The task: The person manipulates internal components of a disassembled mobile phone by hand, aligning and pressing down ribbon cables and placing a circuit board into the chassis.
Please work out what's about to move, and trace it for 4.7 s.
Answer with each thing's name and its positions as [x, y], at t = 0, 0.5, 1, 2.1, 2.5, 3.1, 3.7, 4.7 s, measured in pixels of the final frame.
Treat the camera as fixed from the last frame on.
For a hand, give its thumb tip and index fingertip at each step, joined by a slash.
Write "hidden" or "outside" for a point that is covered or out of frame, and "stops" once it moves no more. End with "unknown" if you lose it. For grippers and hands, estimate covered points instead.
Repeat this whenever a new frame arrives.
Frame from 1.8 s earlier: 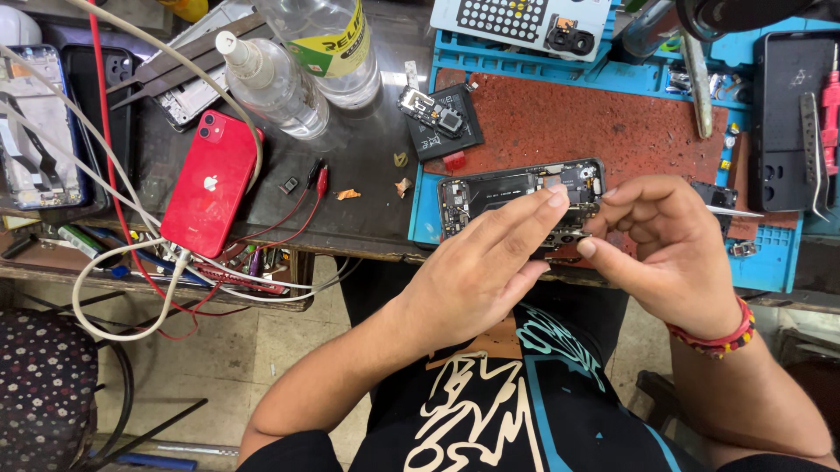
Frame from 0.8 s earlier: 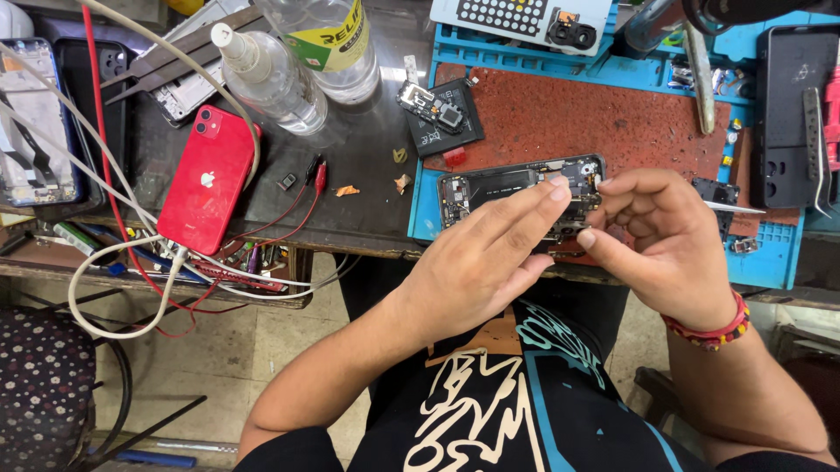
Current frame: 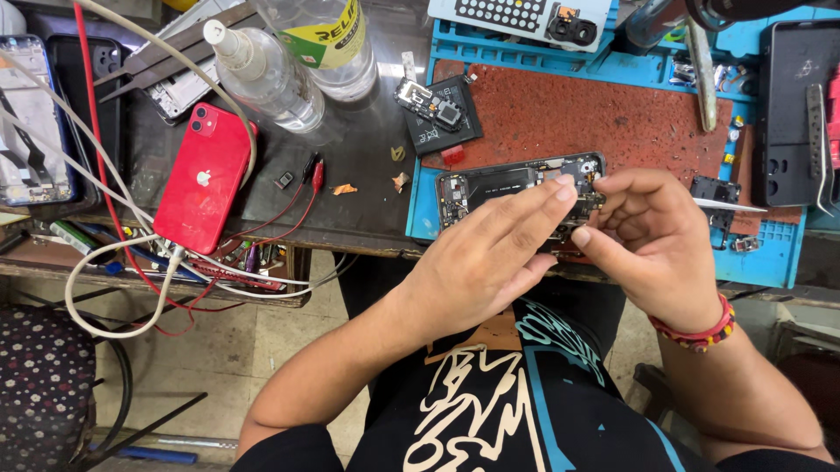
phone circuit board with camera lenses: [572, 210] [573, 213] [573, 210] [580, 211] [580, 200] [588, 201] [590, 219] [596, 249]
left hand: [550, 267]/[563, 194] [555, 262]/[575, 177] [554, 251]/[569, 175] [557, 244]/[559, 160] [546, 235]/[551, 168] [534, 214]/[532, 170] [566, 236]/[570, 200] [571, 262]/[583, 237]
right hand: [584, 238]/[607, 186] [586, 230]/[598, 188] [572, 239]/[574, 191] [590, 229]/[587, 197] [587, 223]/[590, 178] [607, 232]/[594, 199] [590, 239]/[586, 212] [594, 261]/[603, 236]

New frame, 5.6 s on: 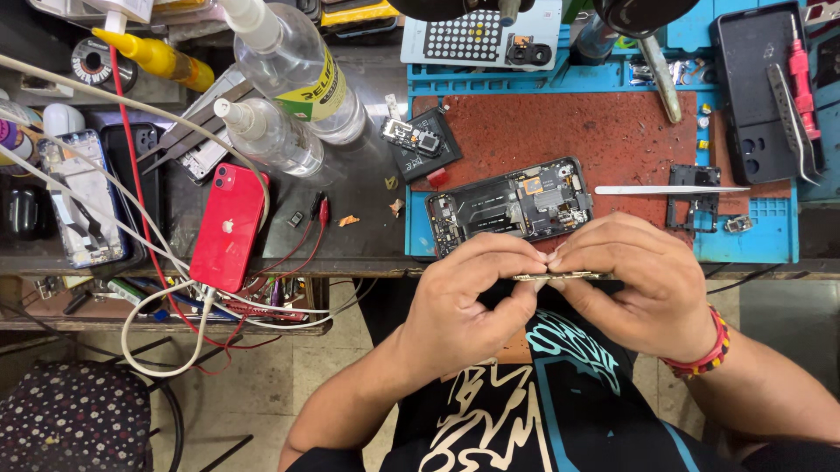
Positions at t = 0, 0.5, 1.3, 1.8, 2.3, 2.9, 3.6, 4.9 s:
phone circuit board with camera lenses: [556, 275] [546, 262] [541, 265] [529, 257] [531, 259] [535, 259] [525, 255] [520, 226]
left hand: [533, 287]/[537, 269] [529, 279]/[531, 253] [524, 281]/[525, 257] [512, 275]/[514, 251] [513, 274]/[512, 253] [519, 272]/[522, 251] [522, 266]/[522, 246] [516, 231]/[513, 190]
right hand: [556, 281]/[560, 263] [556, 271]/[553, 249] [549, 273]/[548, 253] [560, 268]/[543, 242] [559, 263]/[546, 244] [566, 266]/[546, 245] [557, 262]/[542, 243] [542, 269]/[530, 186]

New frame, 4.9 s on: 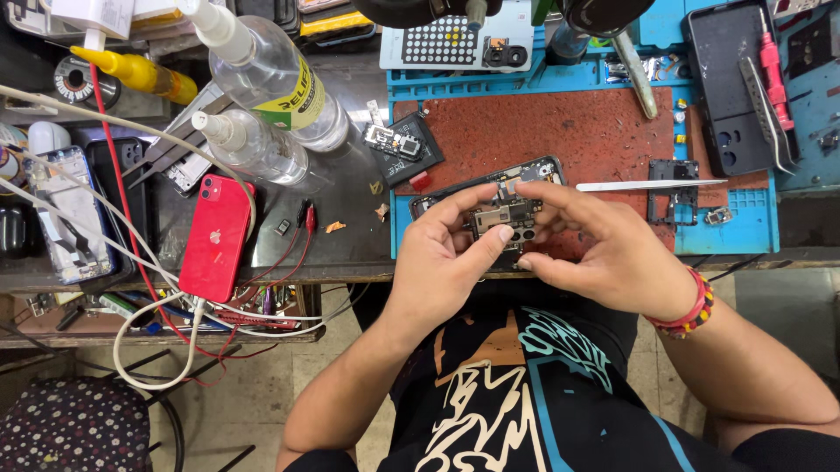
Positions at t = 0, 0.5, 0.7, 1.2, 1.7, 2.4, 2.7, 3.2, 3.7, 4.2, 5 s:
phone circuit board with camera lenses: [507, 226] [507, 226] [516, 223] [515, 232] [553, 198] [538, 197] stops
left hand: [502, 231]/[499, 190] [502, 231]/[492, 185] [503, 239]/[488, 183] [514, 284]/[499, 196] [491, 278]/[464, 197] [463, 267]/[450, 220] [465, 269]/[449, 223] [465, 270]/[449, 224] [468, 261]/[452, 217] [513, 254]/[506, 185] [518, 243]/[497, 161]
right hand: [530, 267]/[515, 185] [523, 284]/[515, 186] [530, 274]/[525, 183] [537, 279]/[522, 194] [569, 252]/[562, 158] [573, 242]/[539, 162] [574, 243]/[540, 164] [570, 235]/[531, 155] [567, 236]/[528, 157] [559, 230]/[521, 159] [573, 228]/[566, 175]

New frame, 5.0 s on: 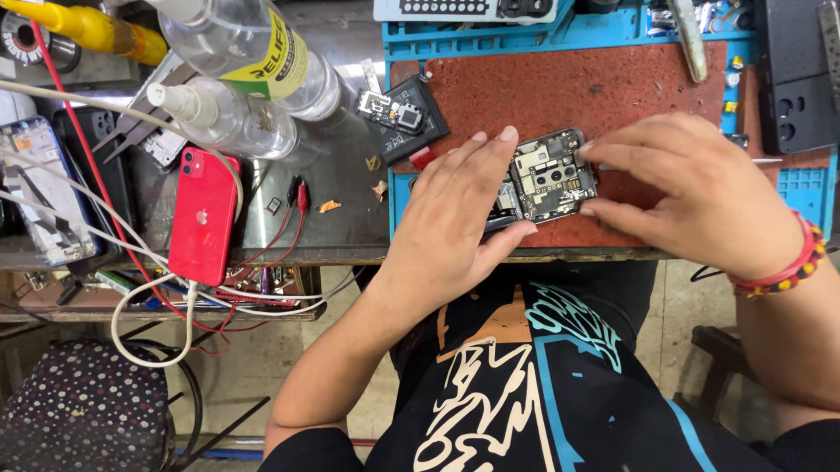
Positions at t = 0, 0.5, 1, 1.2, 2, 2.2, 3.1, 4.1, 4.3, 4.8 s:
left hand: [529, 230]/[509, 136] [531, 224]/[516, 125] [534, 223]/[531, 134] [538, 230]/[530, 133] [540, 227]/[527, 122] [537, 228]/[528, 124] [532, 225]/[533, 143] [530, 216]/[538, 143] [528, 221]/[526, 145] [536, 224]/[526, 138]
right hand: [593, 212]/[591, 150] [587, 212]/[581, 174] [594, 213]/[584, 178] [595, 211]/[585, 176] [579, 203]/[576, 180] [573, 199]/[570, 181] [557, 219]/[556, 187] [567, 218]/[566, 185] [574, 214]/[568, 191] [577, 212]/[569, 195]

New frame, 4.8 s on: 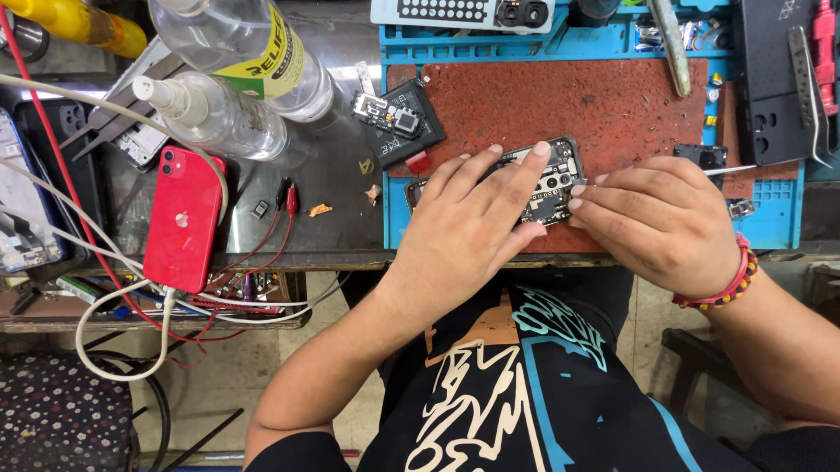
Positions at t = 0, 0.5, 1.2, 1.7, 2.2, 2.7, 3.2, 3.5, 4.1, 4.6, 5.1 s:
left hand: [543, 231]/[540, 146] [531, 238]/[502, 133] [514, 235]/[557, 206] [511, 241]/[516, 222] [511, 243]/[507, 232] [538, 245]/[542, 210] [540, 231]/[536, 198] stops
right hand: [581, 219]/[575, 203] [587, 221]/[571, 202] [577, 216]/[574, 197] [574, 215]/[574, 197] [571, 216]/[576, 199] [582, 206]/[580, 176] [580, 201]/[577, 184] [583, 193]/[582, 176] [583, 192]/[581, 173] [587, 203]/[588, 176] [585, 191]/[583, 172]

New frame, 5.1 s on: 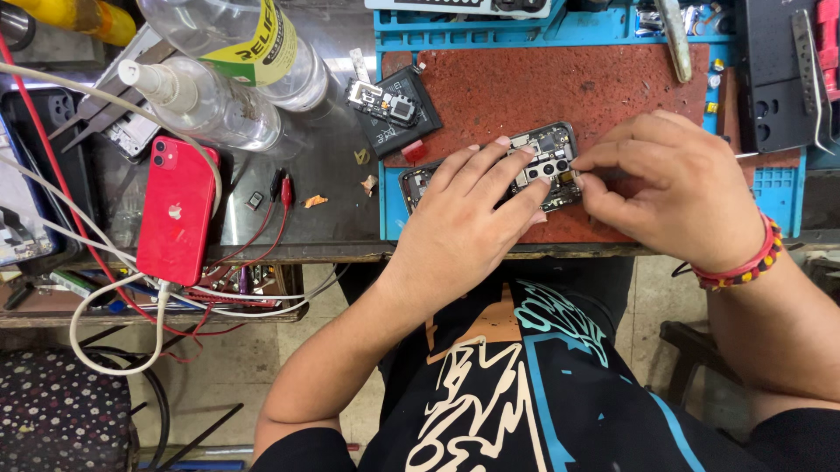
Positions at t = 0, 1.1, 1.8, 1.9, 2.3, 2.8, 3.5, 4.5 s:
right hand: [587, 181]/[585, 162] [596, 197]/[577, 181] [590, 213]/[577, 184] [590, 215]/[579, 181] [586, 215]/[579, 180] [581, 220]/[577, 178] [585, 206]/[586, 191] [592, 208]/[584, 193]

